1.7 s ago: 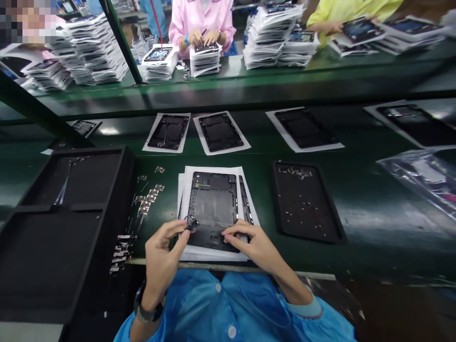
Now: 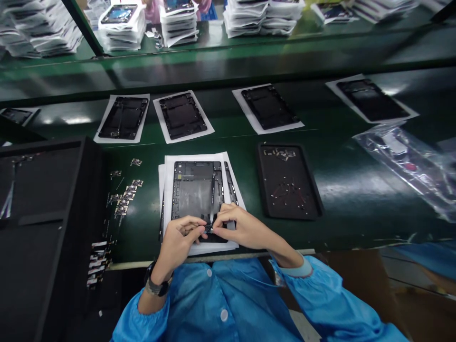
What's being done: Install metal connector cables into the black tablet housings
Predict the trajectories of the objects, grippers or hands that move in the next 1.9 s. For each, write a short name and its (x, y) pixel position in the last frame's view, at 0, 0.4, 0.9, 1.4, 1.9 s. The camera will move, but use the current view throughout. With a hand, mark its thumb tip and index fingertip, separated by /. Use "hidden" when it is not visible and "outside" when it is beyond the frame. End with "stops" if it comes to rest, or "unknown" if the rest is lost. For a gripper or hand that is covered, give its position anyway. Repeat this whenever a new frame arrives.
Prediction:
left hand: (207, 226)/(206, 224) (206, 227)/(208, 226) (206, 228)/(206, 226) (205, 229)/(206, 228) (195, 226)/(200, 226)
right hand: (213, 229)/(212, 236) (213, 229)/(212, 235) (212, 230)/(212, 232) (211, 231)/(210, 234) (208, 178)/(206, 182)

